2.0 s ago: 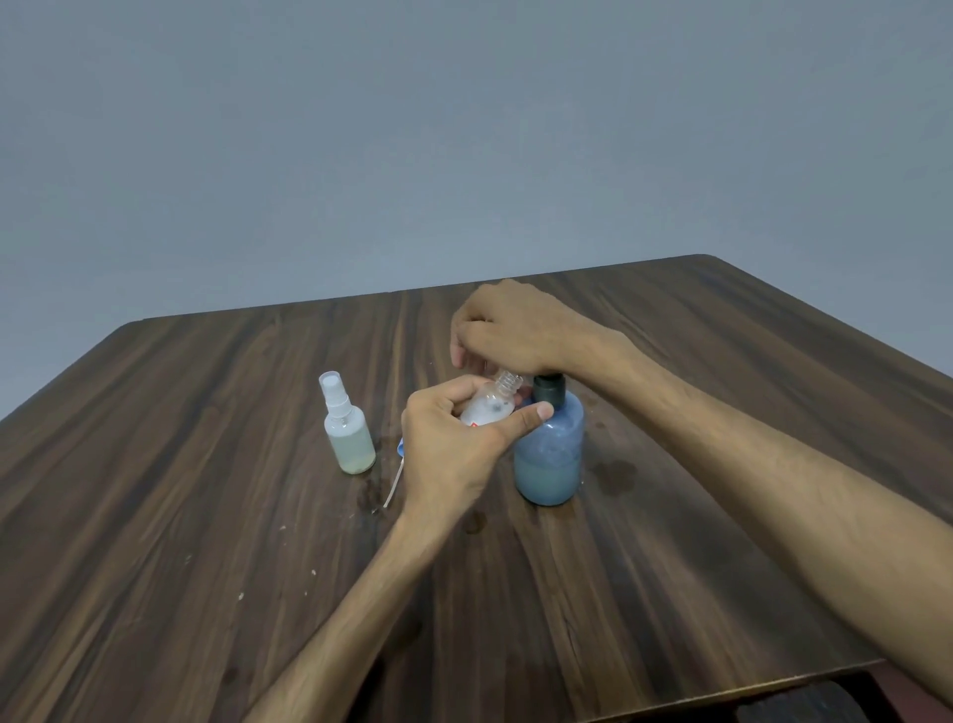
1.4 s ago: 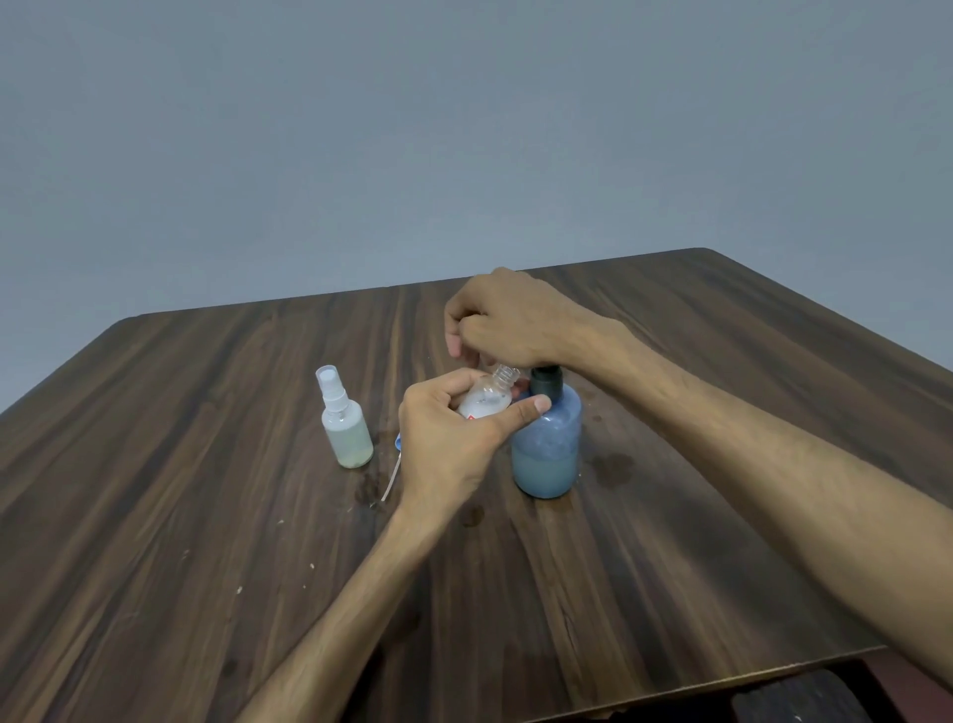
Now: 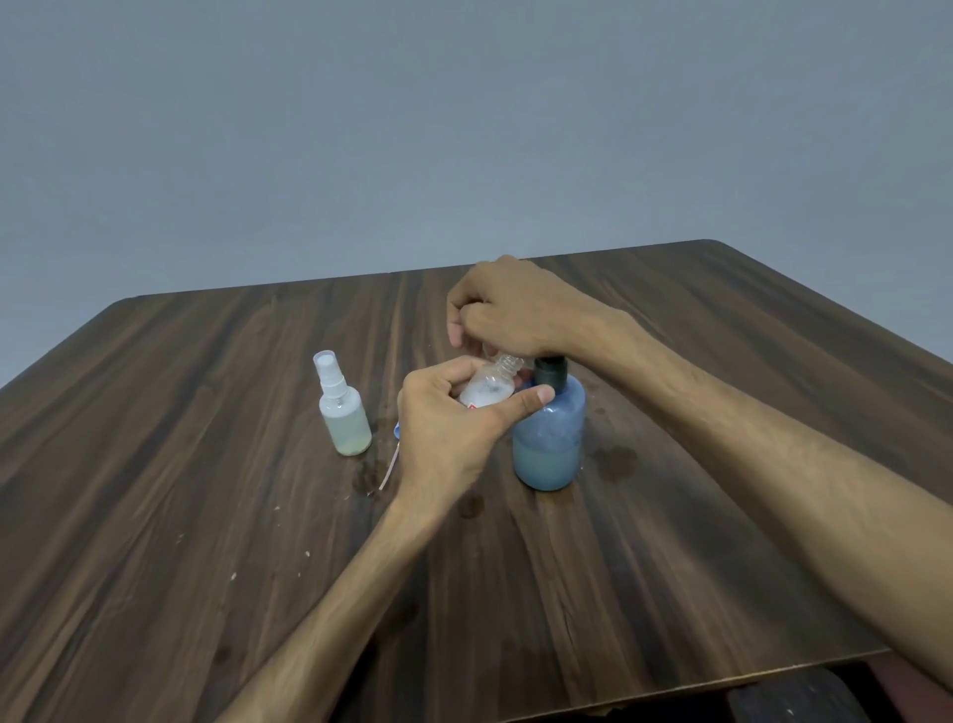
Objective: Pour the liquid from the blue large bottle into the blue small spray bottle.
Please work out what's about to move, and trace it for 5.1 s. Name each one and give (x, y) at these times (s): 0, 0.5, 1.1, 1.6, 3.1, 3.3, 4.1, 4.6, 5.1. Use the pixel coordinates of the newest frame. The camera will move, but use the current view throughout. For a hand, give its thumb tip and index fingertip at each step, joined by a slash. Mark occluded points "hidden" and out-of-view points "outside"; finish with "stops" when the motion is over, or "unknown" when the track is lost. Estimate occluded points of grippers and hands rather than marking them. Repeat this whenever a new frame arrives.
right hand: (475, 319)/(460, 348) (455, 295)/(462, 339) (456, 295)/(460, 338) (452, 290)/(462, 332) (457, 287)/(462, 327) (457, 295)/(462, 334) (479, 322)/(474, 352) (484, 310)/(479, 337) (482, 320)/(479, 343)

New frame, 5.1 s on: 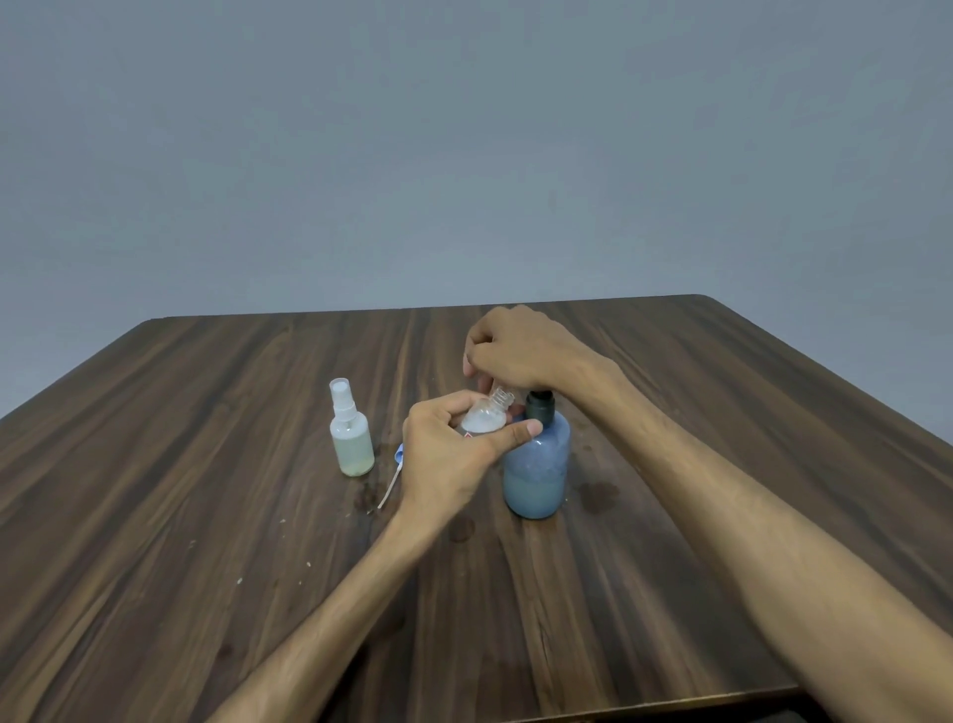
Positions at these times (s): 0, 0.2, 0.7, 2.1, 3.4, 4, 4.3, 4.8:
right hand: (482, 358)/(478, 379) (482, 364)/(479, 383) (508, 366)/(483, 387) (509, 323)/(496, 346) (503, 368)/(476, 399) (501, 367)/(478, 401) (496, 351)/(475, 380) (488, 367)/(474, 398)

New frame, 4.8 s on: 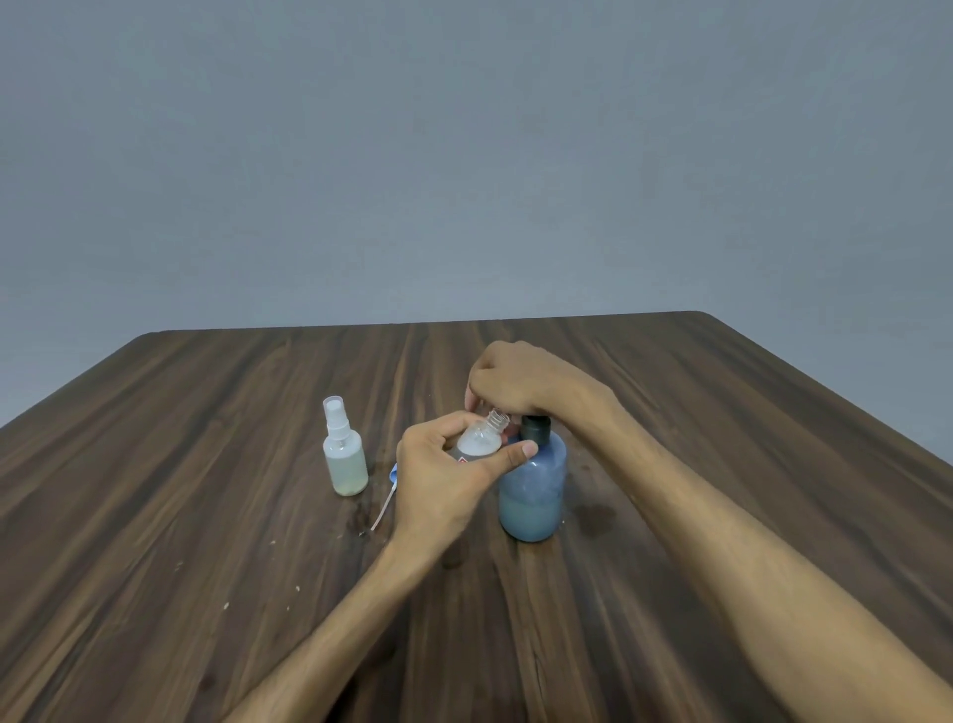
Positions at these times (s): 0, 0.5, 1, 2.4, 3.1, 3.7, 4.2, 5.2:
right hand: (483, 385)/(469, 417) (482, 381)/(470, 409) (482, 372)/(471, 398) (482, 375)/(471, 401) (484, 366)/(475, 394) stops

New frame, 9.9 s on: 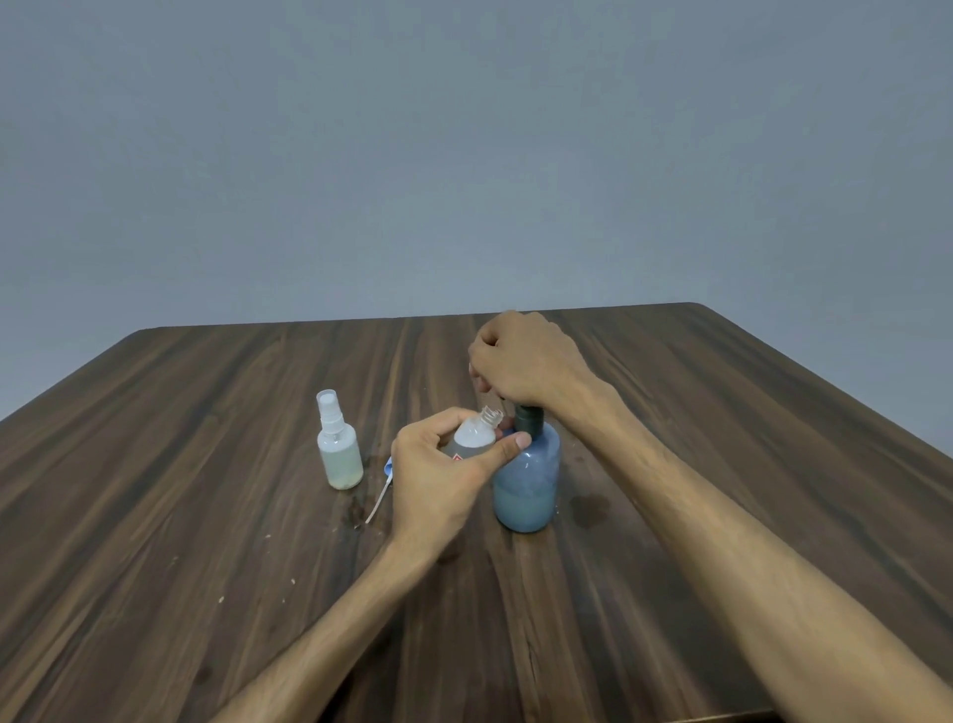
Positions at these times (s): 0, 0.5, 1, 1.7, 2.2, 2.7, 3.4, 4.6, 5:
right hand: (481, 353)/(479, 382) (480, 364)/(478, 392) (482, 358)/(478, 386) (484, 364)/(479, 392) (487, 365)/(473, 386) (483, 376)/(472, 408) (484, 370)/(475, 401) (488, 367)/(491, 395) (489, 358)/(490, 388)

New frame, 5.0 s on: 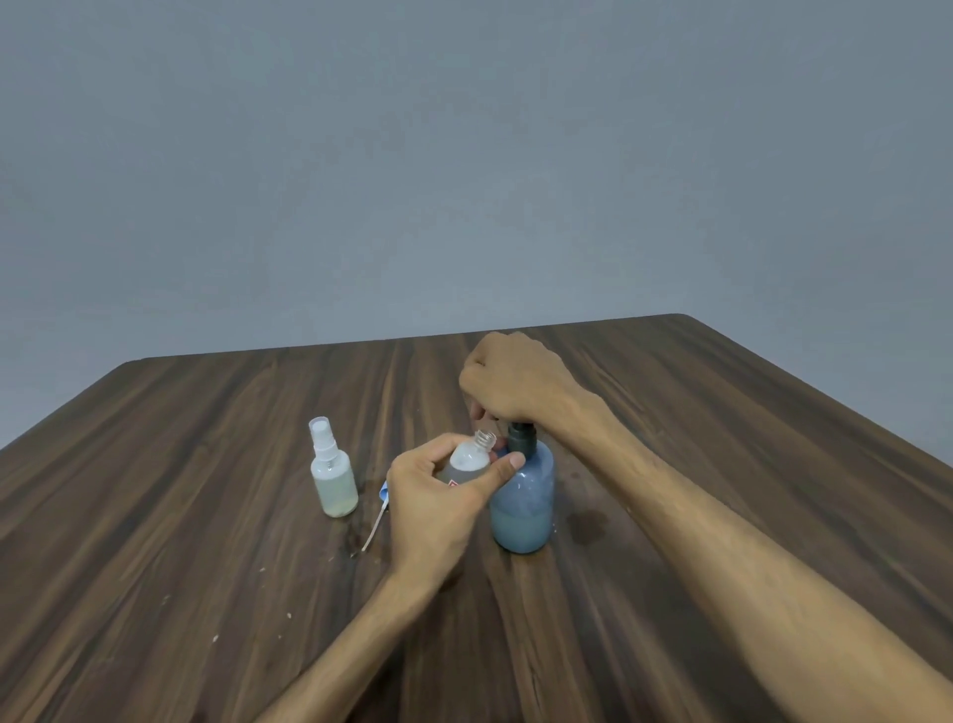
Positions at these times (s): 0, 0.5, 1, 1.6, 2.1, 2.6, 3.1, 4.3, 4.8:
right hand: (480, 378)/(482, 407) (480, 387)/(481, 415) (477, 392)/(478, 423) stops

